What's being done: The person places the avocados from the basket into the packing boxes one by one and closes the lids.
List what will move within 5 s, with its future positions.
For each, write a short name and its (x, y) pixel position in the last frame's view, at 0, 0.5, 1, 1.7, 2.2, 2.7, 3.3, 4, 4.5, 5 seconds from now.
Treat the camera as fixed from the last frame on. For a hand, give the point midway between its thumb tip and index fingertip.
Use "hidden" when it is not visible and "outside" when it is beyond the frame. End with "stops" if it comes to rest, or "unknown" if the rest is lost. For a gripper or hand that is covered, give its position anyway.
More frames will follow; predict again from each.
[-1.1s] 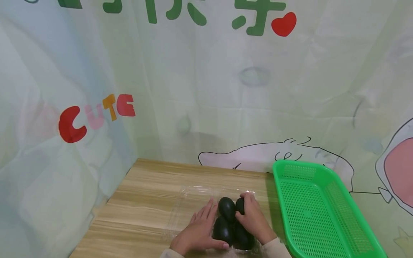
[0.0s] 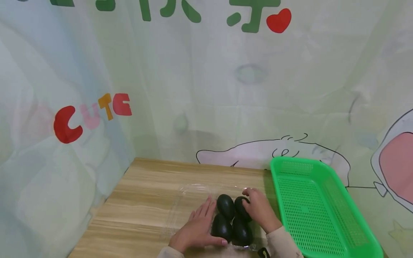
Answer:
clear plastic clamshell box: (217, 215) (217, 215) (217, 215) (217, 215) (217, 215) (215, 216) (232, 215) (234, 217) stops
right hand: (234, 196) (238, 192) (242, 190) (244, 190) (244, 191) (244, 191) (242, 189) (244, 190) (245, 192) (249, 197)

